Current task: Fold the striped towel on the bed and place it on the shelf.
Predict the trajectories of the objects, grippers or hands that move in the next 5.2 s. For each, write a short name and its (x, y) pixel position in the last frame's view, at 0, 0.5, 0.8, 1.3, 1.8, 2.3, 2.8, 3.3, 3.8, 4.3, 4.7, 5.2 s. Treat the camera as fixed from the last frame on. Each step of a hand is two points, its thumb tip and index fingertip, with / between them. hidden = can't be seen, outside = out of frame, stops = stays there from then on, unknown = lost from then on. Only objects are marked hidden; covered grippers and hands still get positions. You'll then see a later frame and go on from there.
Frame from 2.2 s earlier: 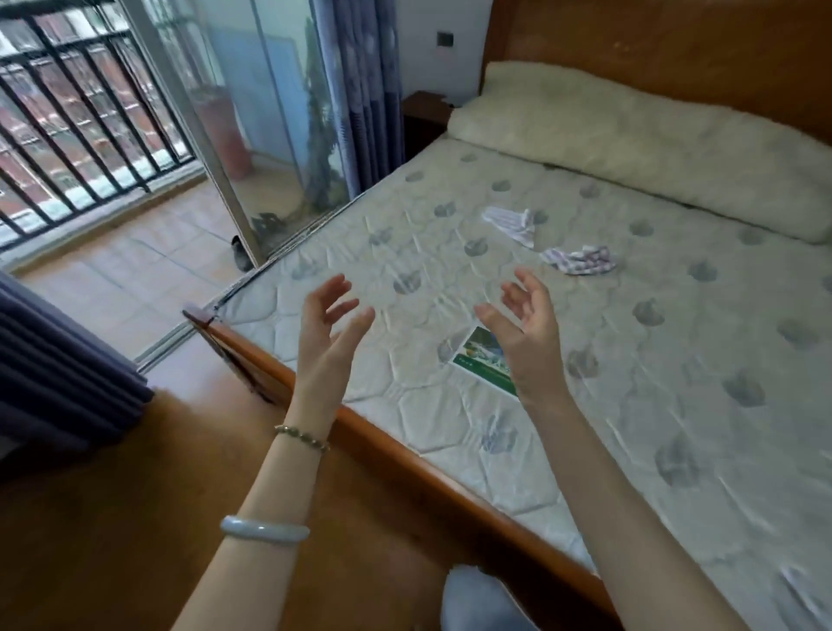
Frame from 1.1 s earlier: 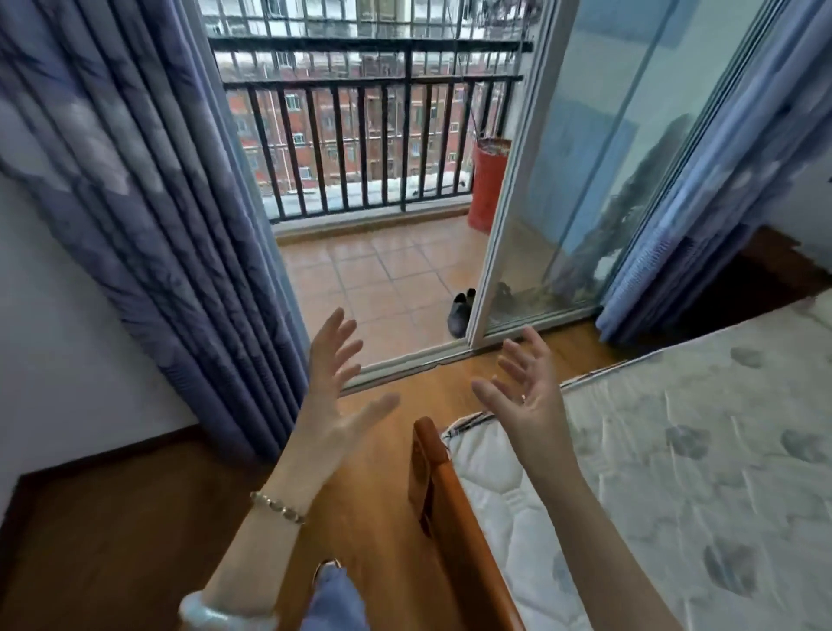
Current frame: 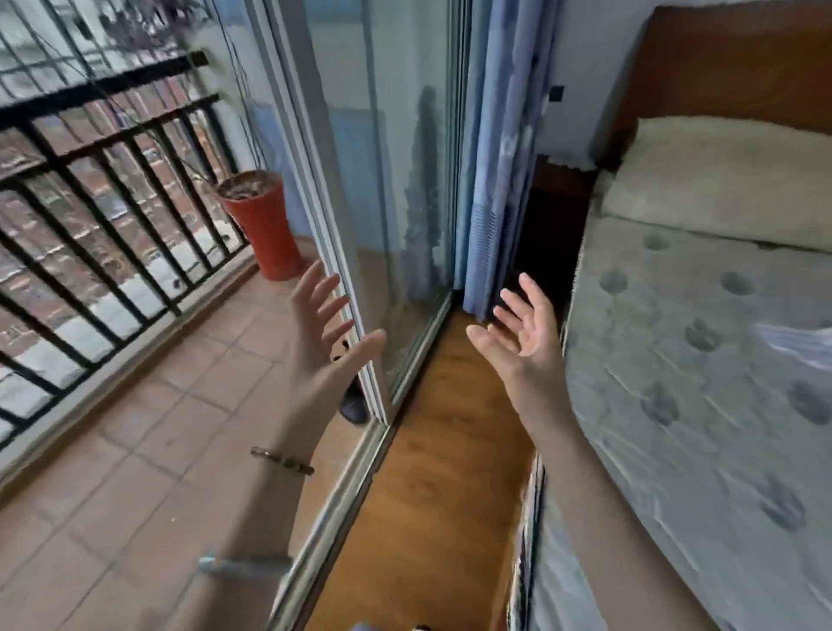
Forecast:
pink and white striped towel: (803, 345) (803, 345) (803, 345) (803, 345) (803, 345) (803, 345) (820, 365) (830, 321) (827, 284) (830, 300) (712, 337) (712, 339)
left hand: (386, 330)/(327, 260) (518, 222)/(506, 179) (581, 192)/(581, 150) (704, 179)/(720, 144) (779, 205)/(818, 179) (792, 287)/(825, 286) (784, 319)/(808, 327) (812, 307)/(816, 315) outside (791, 263)/(799, 260) (679, 300)/(678, 303) (728, 308)/(730, 310)
right hand: (469, 328)/(514, 273) (584, 244)/(638, 221) (631, 212)/(694, 195) (745, 199)/(809, 199) (826, 209)/outside (831, 284)/outside (760, 327)/(782, 337) outside/(831, 297) outside (825, 316)/(827, 310) (694, 353)/(690, 349) (735, 361)/(736, 366)

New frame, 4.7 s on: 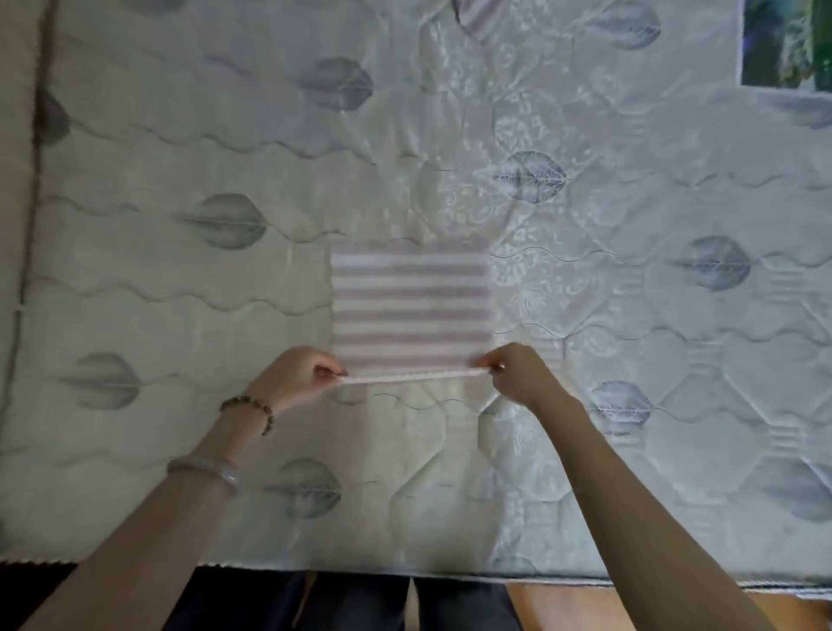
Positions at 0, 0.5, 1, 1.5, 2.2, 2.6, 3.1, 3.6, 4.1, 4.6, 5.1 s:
pink and white striped towel: (411, 312) (414, 312) (414, 310) (416, 313) (404, 303) (366, 310) (374, 310) (378, 315) (380, 309) (410, 321) (809, 396)
left hand: (340, 379)/(341, 376) (340, 285)/(342, 280) (358, 268)/(331, 246) (416, 331)/(410, 288) (412, 300)/(415, 299) (345, 305)/(345, 307) (341, 297)/(324, 279) (369, 317)/(363, 285) (354, 297)/(340, 302) (389, 290)/(387, 312) outside
right hand: (503, 370)/(472, 363) (481, 292)/(492, 292) (486, 281)/(500, 256) (432, 309)/(440, 277) (436, 302)/(448, 311) (390, 312)/(386, 289) (394, 312)/(398, 281) (382, 309)/(394, 280) (399, 297)/(415, 292) (441, 302)/(437, 315) outside

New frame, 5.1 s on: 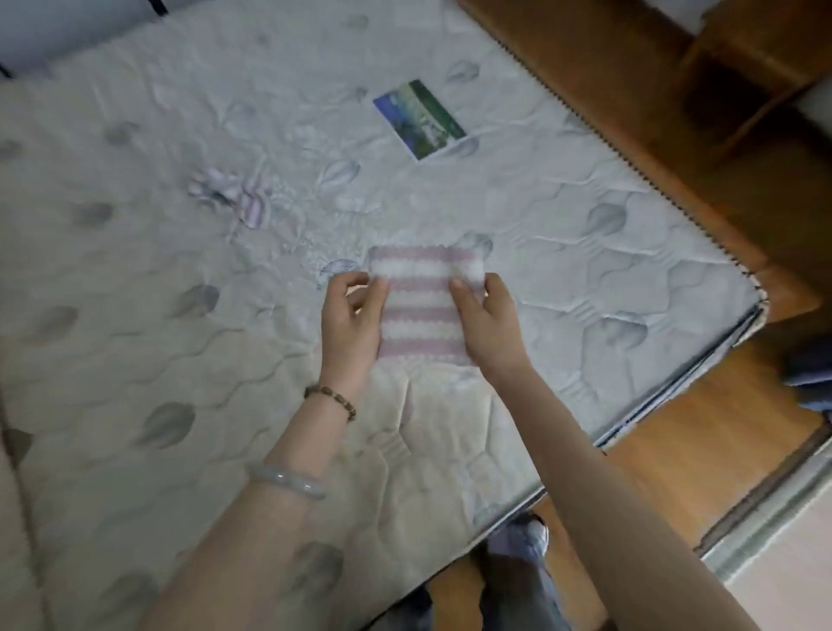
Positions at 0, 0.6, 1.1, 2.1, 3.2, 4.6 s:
pink and white striped towel: (425, 304) outside outside outside outside outside
left hand: (384, 280)/(374, 282) outside outside outside outside outside
right hand: (455, 276)/(460, 294) outside outside outside outside outside

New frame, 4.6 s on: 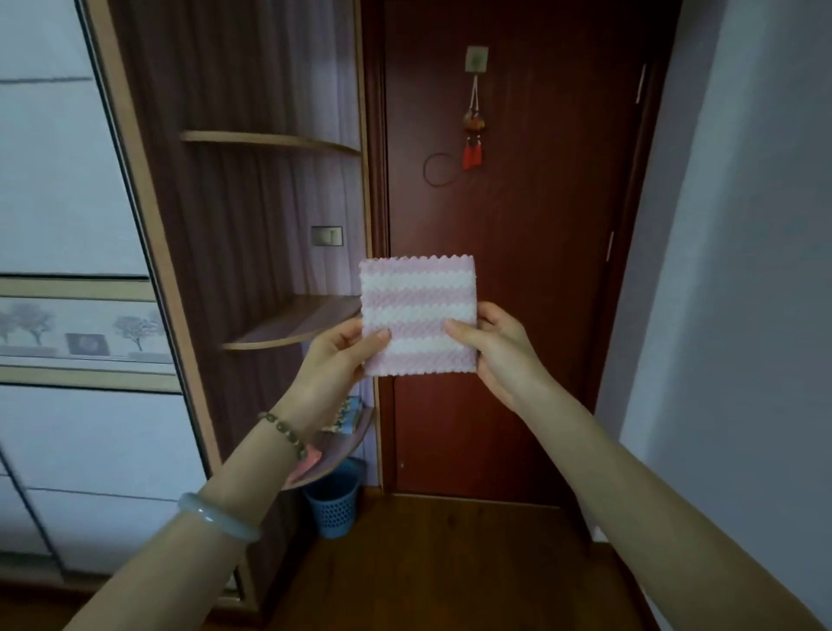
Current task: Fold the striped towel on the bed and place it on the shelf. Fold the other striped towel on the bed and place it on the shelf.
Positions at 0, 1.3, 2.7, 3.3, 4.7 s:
pink and white striped towel: (419, 316) (356, 388) (341, 420) (341, 420) hidden
left hand: (385, 335)/(395, 322) (349, 398)/(348, 403) (335, 411)/(316, 413) (327, 398)/(282, 394) (4, 528)/outside
right hand: (446, 327)/(449, 313) (366, 389)/(364, 388) (351, 393)/(350, 389) (327, 398)/(303, 381) (8, 500)/outside

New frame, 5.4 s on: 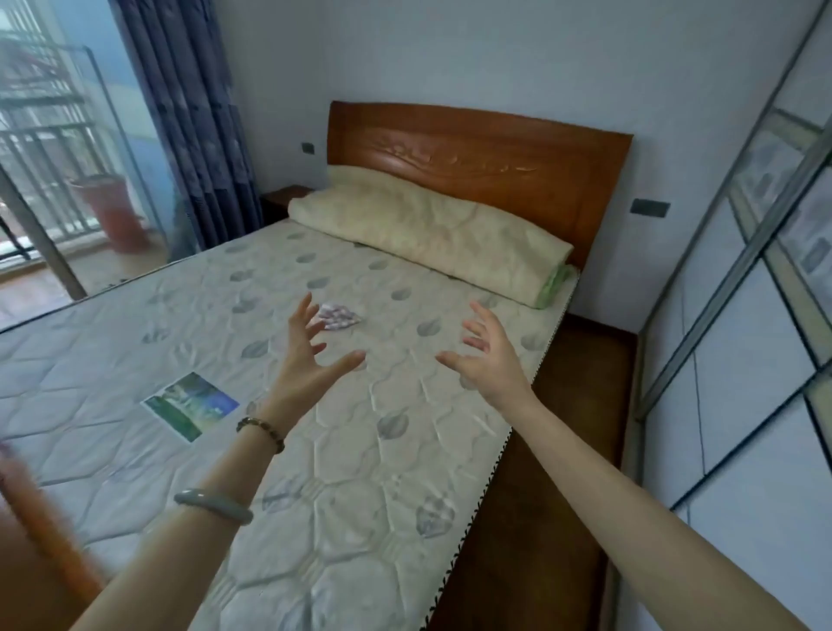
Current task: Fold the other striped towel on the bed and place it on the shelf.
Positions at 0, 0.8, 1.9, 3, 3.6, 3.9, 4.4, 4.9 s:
pink and white striped towel: (337, 316) (337, 316) (337, 316) (335, 315) (357, 297) (367, 276) (409, 351) (415, 352)
left hand: (363, 353)/(317, 293) (458, 251)/(420, 224) (374, 263)/(352, 256) (340, 312)/(338, 311) (340, 270)/(336, 275) (345, 280)/(345, 280) (414, 369)/(416, 370) (396, 364)/(397, 359)
right hand: (434, 352)/(469, 301) (483, 237)/(486, 210) (394, 244)/(391, 236) (359, 309)/(353, 301) (369, 277)/(372, 279) (383, 262)/(375, 264) (441, 334)/(437, 339) (429, 331)/(430, 331)

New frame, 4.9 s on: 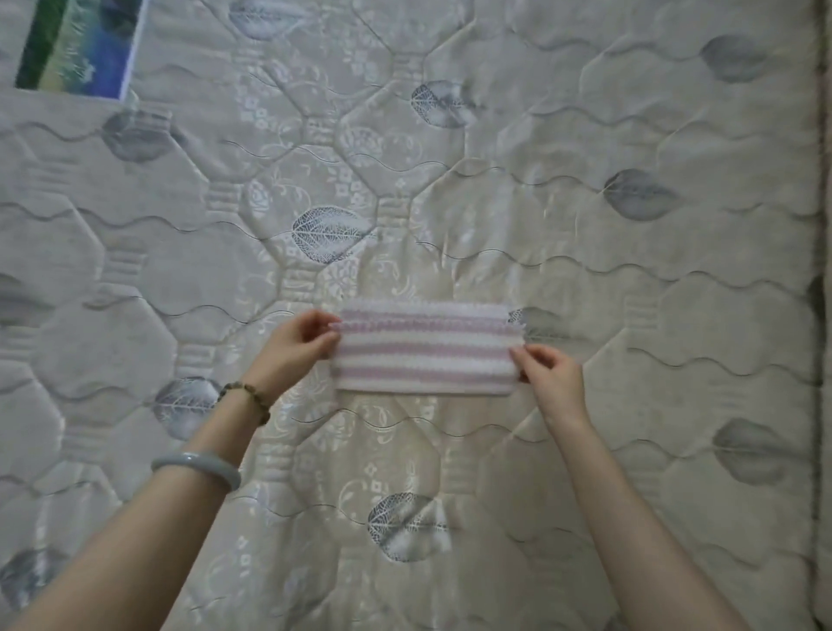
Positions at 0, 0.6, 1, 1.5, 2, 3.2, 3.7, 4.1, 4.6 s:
pink and white striped towel: (425, 347) (424, 343) (423, 347) (426, 345) (422, 342) (368, 342) (379, 344) (381, 350) (279, 411)
left hand: (336, 335)/(342, 331) (365, 302)/(346, 273) (424, 368)/(413, 324) (442, 365)/(427, 316) (413, 328)/(415, 323) (344, 332)/(328, 299) (378, 349)/(363, 308) (360, 331)/(357, 339) (229, 413)/(244, 380)
right hand: (510, 352)/(511, 355) (490, 316)/(503, 305) (433, 350)/(438, 316) (489, 348)/(511, 327) (452, 344)/(469, 346) (380, 351)/(385, 309) (388, 348)/(403, 304) (394, 348)/(398, 345) (307, 399)/(310, 388)

